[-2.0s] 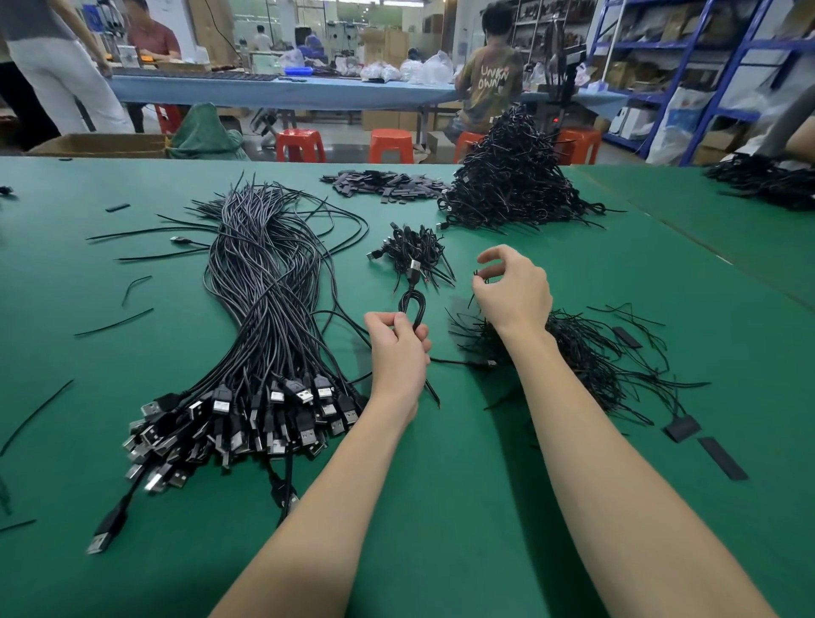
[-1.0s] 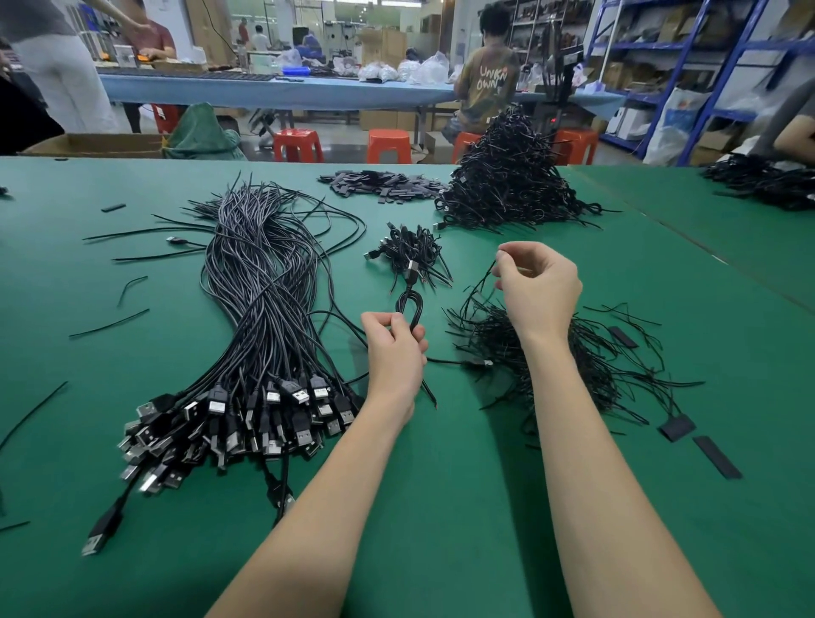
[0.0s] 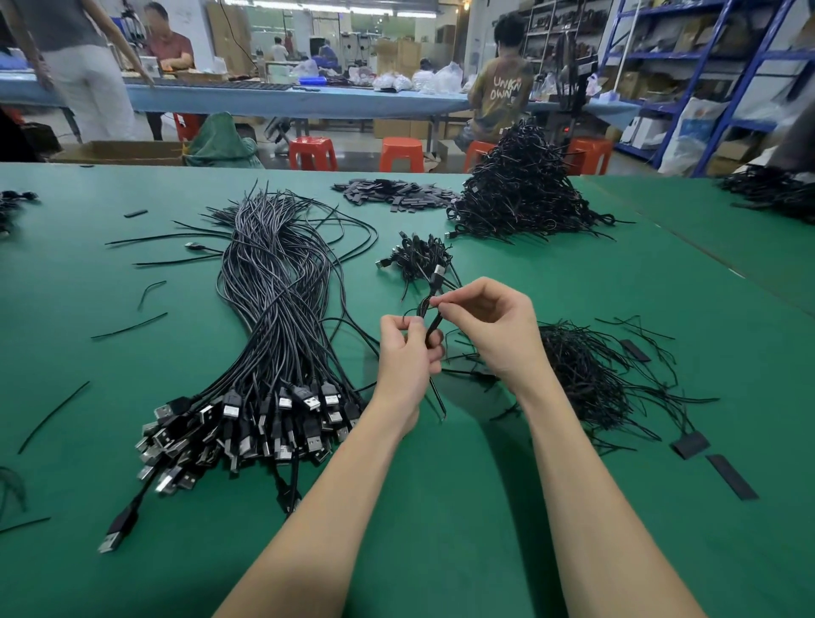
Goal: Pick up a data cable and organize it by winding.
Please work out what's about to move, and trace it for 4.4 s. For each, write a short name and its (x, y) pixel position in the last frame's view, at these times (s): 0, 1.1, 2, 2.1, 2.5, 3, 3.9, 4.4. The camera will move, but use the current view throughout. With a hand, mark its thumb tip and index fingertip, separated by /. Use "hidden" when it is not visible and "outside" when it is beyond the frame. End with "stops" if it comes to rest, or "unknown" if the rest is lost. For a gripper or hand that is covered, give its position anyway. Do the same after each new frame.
black USB data cable: (429, 315) (420, 313) (457, 357) (447, 344) (420, 311) (419, 314) (414, 313) (411, 303)
black twist tie: (424, 306) (431, 310) (461, 335) (447, 330) (423, 311) (420, 311) (418, 298) (423, 299)
left hand: (417, 321)/(418, 325) (407, 312)/(410, 316) (461, 352)/(455, 352) (443, 342)/(437, 337) (425, 319)/(418, 313) (420, 326)/(419, 319) (411, 298)/(403, 294) (412, 298)/(404, 283)
right hand: (442, 308)/(444, 304) (439, 312)/(439, 307) (461, 336)/(464, 334) (446, 321)/(445, 324) (432, 316)/(429, 316) (434, 316)/(420, 316) (426, 299)/(426, 303) (430, 302)/(431, 284)

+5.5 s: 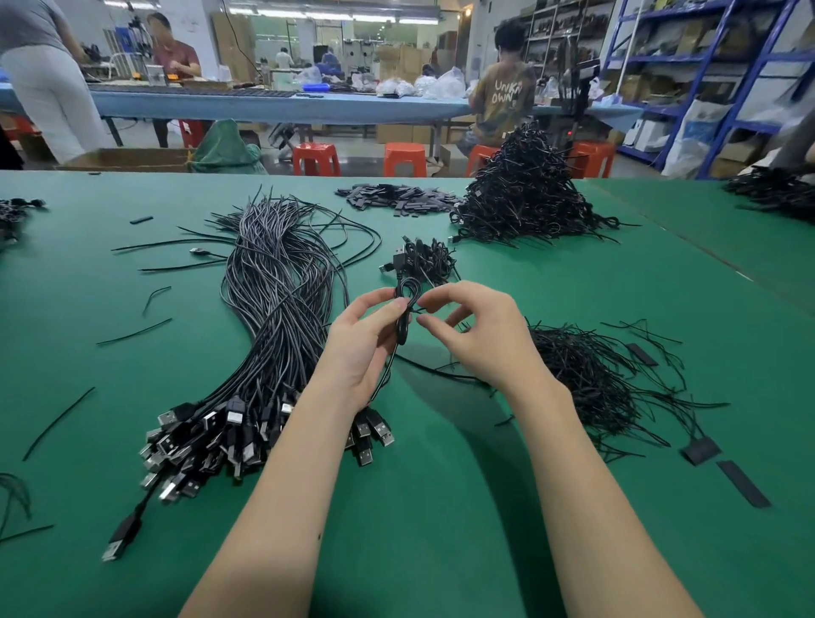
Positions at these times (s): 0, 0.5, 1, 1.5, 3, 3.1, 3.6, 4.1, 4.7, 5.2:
black USB data cable: (406, 310) (411, 309) (401, 312) (408, 305) (441, 249) (445, 249) (441, 261) (441, 261) hidden hidden
black USB data cable: (346, 301) (346, 301) (346, 301) (346, 301) (346, 301) (346, 301) (346, 301) (449, 359) (433, 335) (445, 341)
left hand: (405, 303)/(397, 291) (410, 303)/(405, 287) (401, 307)/(396, 295) (408, 307)/(404, 293) (447, 244)/(441, 245) (448, 249)/(447, 255) (439, 316)/(448, 324) (424, 362)/(430, 365) (419, 301)/(429, 313) (389, 267)/(396, 284)
right hand: (418, 319)/(419, 306) (416, 310)/(416, 319) (416, 320)/(418, 311) (418, 312)/(419, 321) (422, 336)/(419, 356) (423, 337)/(419, 355) (445, 334)/(442, 339) (457, 363)/(457, 364) (473, 295)/(464, 326) (420, 306)/(404, 330)

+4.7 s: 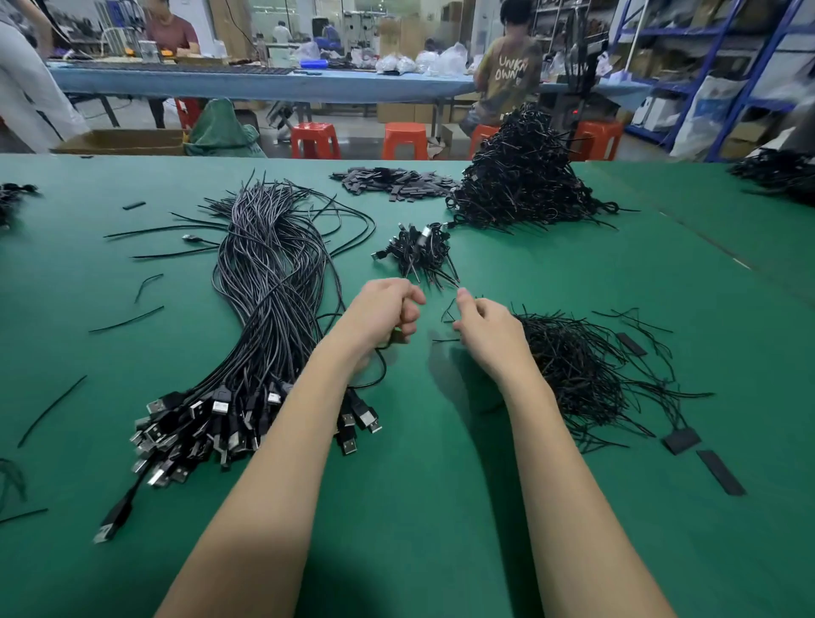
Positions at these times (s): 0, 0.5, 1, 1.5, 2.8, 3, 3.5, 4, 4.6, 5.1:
black USB data cable: (405, 331) (414, 338) (409, 334) (412, 300) (374, 294) (375, 295) (415, 313) (377, 308) (404, 304) (414, 298)
left hand: (407, 290)/(416, 303) (376, 256)/(382, 274) (379, 243)/(373, 280) (411, 264)/(435, 293) (365, 245)/(411, 250) (375, 242)/(426, 252) (424, 282)/(436, 315) (371, 251)/(379, 270) (413, 252)/(414, 290) (430, 280)/(448, 282)
right hand: (461, 285)/(453, 315) (405, 297)/(391, 320) (434, 338)/(440, 346) (430, 278)/(420, 272) (398, 314)/(387, 309) (398, 330)/(424, 370) (458, 286)/(452, 270) (429, 336)/(409, 342) (432, 283)/(431, 280) (440, 277)/(439, 268)

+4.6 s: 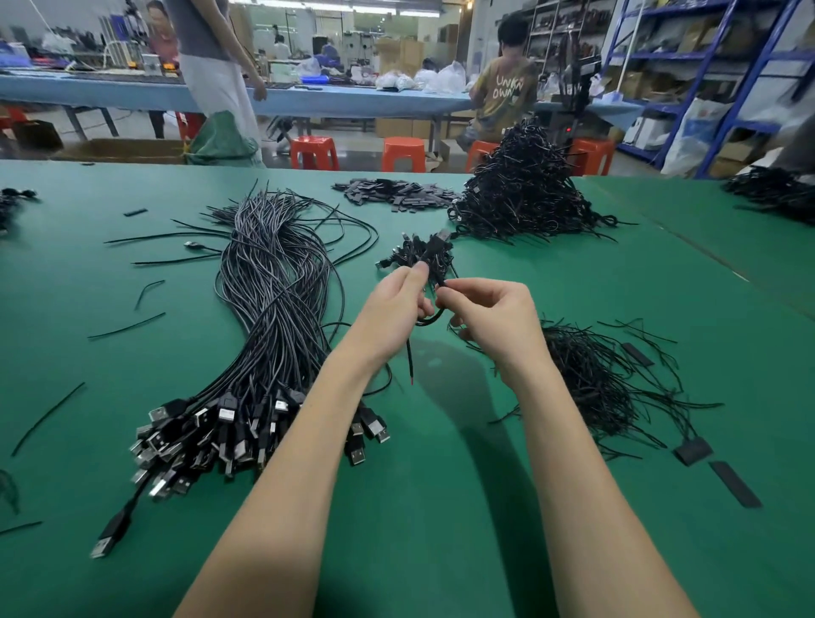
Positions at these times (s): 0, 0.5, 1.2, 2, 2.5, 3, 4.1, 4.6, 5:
black USB data cable: (429, 306) (438, 300) (452, 310) (429, 308) (430, 308) (435, 312) (438, 333) (419, 315) (432, 312)
black twist tie: hidden hidden hidden (469, 336) (448, 297) (435, 316) (440, 318) (438, 304) (450, 296)
left hand: (422, 260)/(423, 297) (438, 287)/(456, 290) (456, 304)/(453, 306) (415, 319)/(415, 316) (417, 317)/(415, 315) (423, 302)/(420, 318) (435, 333)/(431, 333) (432, 314)/(438, 303) (445, 313)/(450, 301)
right hand: (442, 291)/(439, 288) (449, 285)/(449, 276) (450, 292)/(456, 300) (479, 336)/(478, 339) (449, 302)/(447, 292) (444, 321)/(429, 316) (449, 317)/(463, 305) (441, 308)/(445, 302) (453, 301)/(455, 298)

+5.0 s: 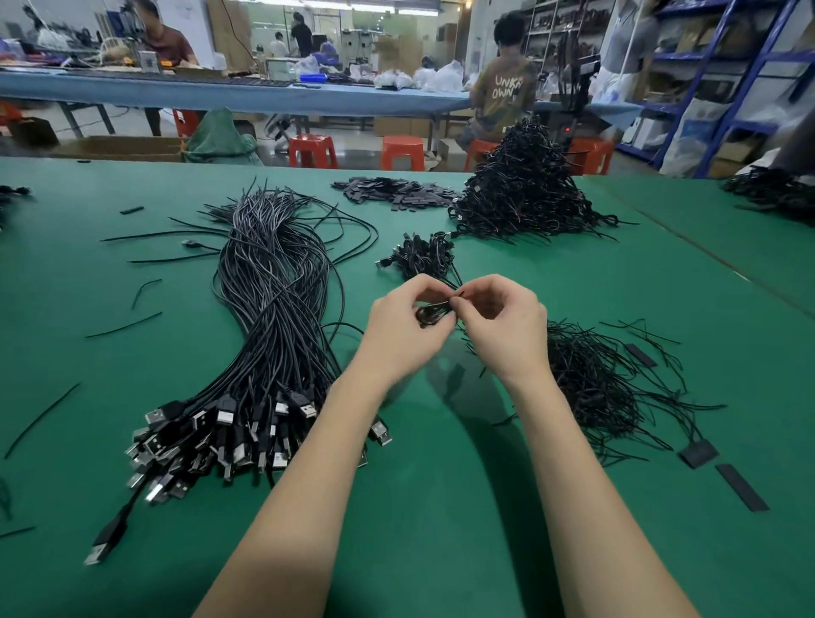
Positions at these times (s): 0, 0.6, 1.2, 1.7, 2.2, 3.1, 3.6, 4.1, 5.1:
black USB data cable: (434, 312) (438, 303) (417, 306) (413, 301) (413, 305) (417, 305) (410, 310) (411, 309) (422, 250)
black twist tie: (452, 296) (452, 301) (428, 300) (425, 294) (426, 298) (432, 297) (427, 304) (429, 301) hidden
left hand: (448, 313)/(452, 300) (446, 299)/(429, 281) (426, 295)/(413, 289) (421, 289)/(408, 284) (423, 293)/(413, 288) (426, 292)/(417, 286) (419, 293)/(413, 291) (420, 290)/(414, 289) (422, 257)/(426, 240)
right hand: (456, 301)/(457, 298) (451, 297)/(445, 297) (430, 303)/(436, 301) (429, 305)/(431, 288) (432, 299)/(430, 300) (435, 308)/(430, 311) (429, 314)/(433, 307) (435, 302)/(434, 307) (450, 313)/(440, 315)

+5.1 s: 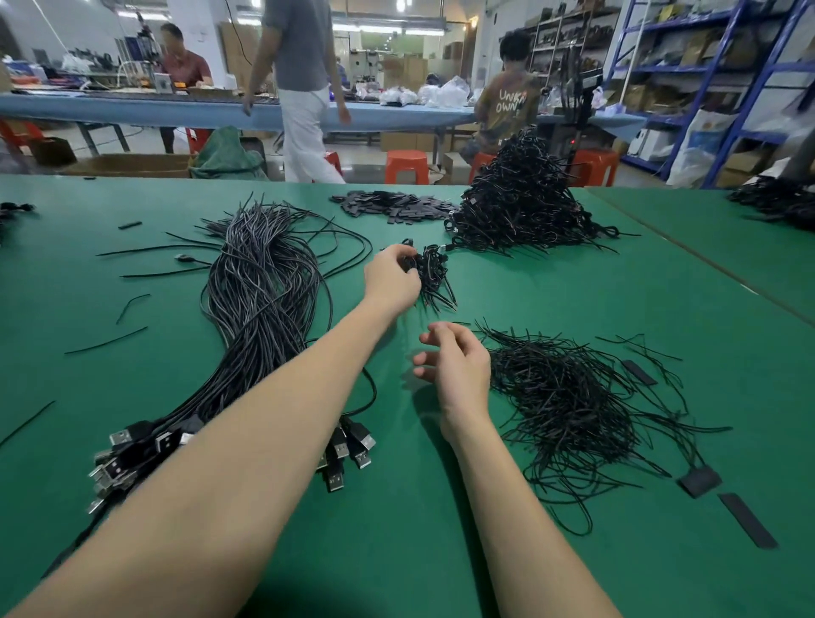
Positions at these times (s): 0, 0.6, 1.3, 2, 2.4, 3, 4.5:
black USB data cable: (373, 387) (373, 387) (366, 403) (417, 390) (437, 303) (457, 295) (411, 318)
left hand: (411, 271)/(416, 253) (415, 281)/(412, 272) (398, 316)/(410, 343) (387, 323)/(390, 352) (400, 297)/(384, 348) (435, 297)/(393, 333) (405, 308)/(415, 328)
right hand: (436, 329)/(427, 330) (430, 333)/(418, 333) (372, 406)/(369, 404) (427, 389)/(431, 405) (454, 303)/(440, 313) (484, 280)/(440, 263) (433, 301)/(424, 312)

